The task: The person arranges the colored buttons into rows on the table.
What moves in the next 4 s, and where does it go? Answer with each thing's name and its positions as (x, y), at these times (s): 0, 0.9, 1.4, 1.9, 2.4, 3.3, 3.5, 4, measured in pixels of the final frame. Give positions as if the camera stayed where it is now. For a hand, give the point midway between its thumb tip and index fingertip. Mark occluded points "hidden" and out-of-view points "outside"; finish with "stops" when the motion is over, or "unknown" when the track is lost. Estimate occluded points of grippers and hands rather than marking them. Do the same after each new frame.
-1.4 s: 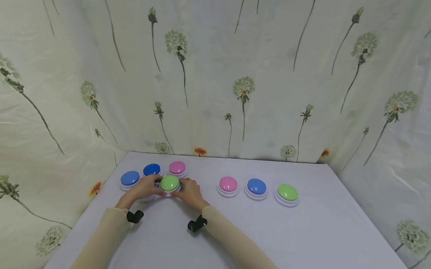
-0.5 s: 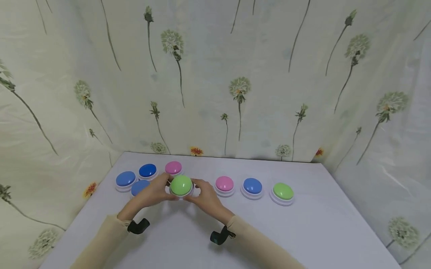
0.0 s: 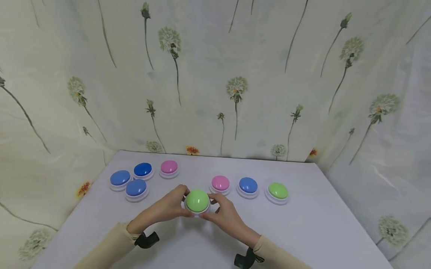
green dome button: (197, 201) (248, 228) (273, 236) (284, 240) (298, 236) (311, 207) (310, 201) (308, 198)
left hand: (202, 203) (250, 229) (274, 236) (285, 237) (297, 233) (312, 221) stops
right hand: (211, 202) (260, 231) (286, 239) (296, 245) (310, 240) (325, 215) (325, 208) (321, 210)

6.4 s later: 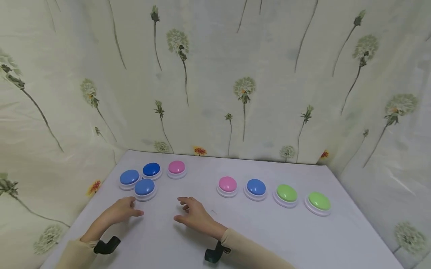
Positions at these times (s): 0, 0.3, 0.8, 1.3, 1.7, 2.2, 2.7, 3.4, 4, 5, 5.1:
light blue dome button: (145, 188) (145, 188) (145, 187) (146, 190) (147, 191) (153, 190) (172, 197) (206, 210) (227, 213) stops
left hand: (152, 204) (150, 194) (152, 190) (153, 192) (153, 194) (159, 193) (176, 200) (210, 212) (230, 217) (230, 211) (229, 210)
right hand: (186, 205) (176, 197) (165, 192) (163, 190) (163, 190) (169, 189) (188, 196) (222, 211) (241, 214) (243, 210) (242, 209)

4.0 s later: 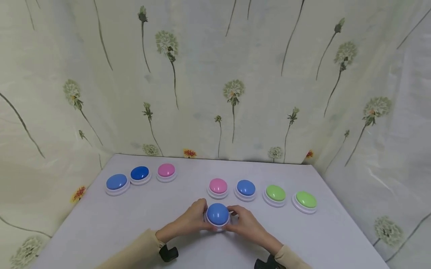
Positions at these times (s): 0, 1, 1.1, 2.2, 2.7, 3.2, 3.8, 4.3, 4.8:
left hand: (221, 218) (221, 212) (220, 211) (194, 218) (179, 203) (168, 185) (170, 176) (171, 175) (171, 180)
right hand: (232, 214) (233, 211) (232, 209) (203, 220) (189, 205) (186, 189) (184, 178) (181, 176) (180, 178)

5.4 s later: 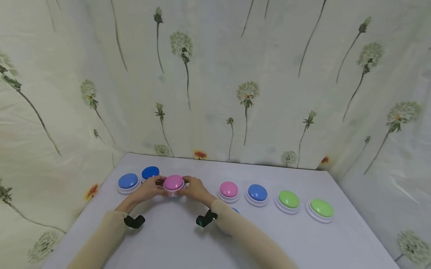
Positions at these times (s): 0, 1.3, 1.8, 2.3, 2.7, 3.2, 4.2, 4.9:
pink dome button: (174, 183) (221, 222) (247, 231) (265, 231) (268, 229) (265, 223) stops
left hand: (180, 184) (224, 222) (248, 232) (265, 228) (269, 224) (267, 220) (266, 237) (237, 251)
right hand: (188, 183) (234, 220) (259, 230) (277, 229) (280, 227) (277, 222) (266, 222) (244, 235)

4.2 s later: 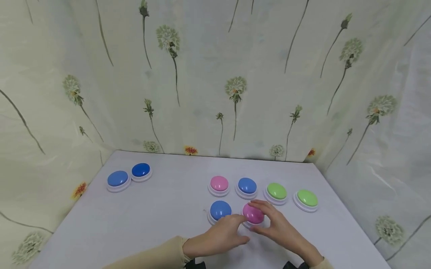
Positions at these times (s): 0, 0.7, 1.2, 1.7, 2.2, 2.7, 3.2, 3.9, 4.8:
light blue dome button: (118, 179) (118, 179) (118, 179) (118, 179) (118, 179) (118, 179) (117, 180) (118, 184) (120, 199)
left hand: (255, 228) (227, 242) (179, 243) (129, 225) (115, 196) (123, 186) (128, 181) (129, 185) (128, 198)
right hand: (255, 213) (234, 227) (192, 243) (157, 223) (138, 203) (136, 189) (139, 189) (140, 188) (139, 199)

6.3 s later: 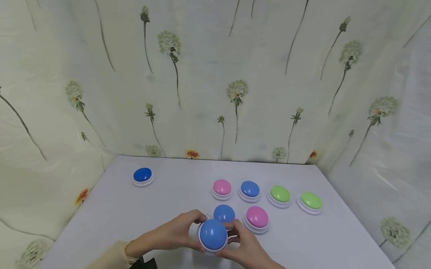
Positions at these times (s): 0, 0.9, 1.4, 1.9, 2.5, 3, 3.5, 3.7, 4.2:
light blue dome button: (213, 235) (268, 259) (293, 256) (297, 236) (291, 224) stops
left hand: (216, 232) (266, 259) (292, 257) (294, 235) (292, 221) (295, 246) outside outside (187, 255)
right hand: (227, 235) (283, 261) (306, 256) (309, 236) (305, 225) (300, 225) (261, 242) (245, 252) (207, 249)

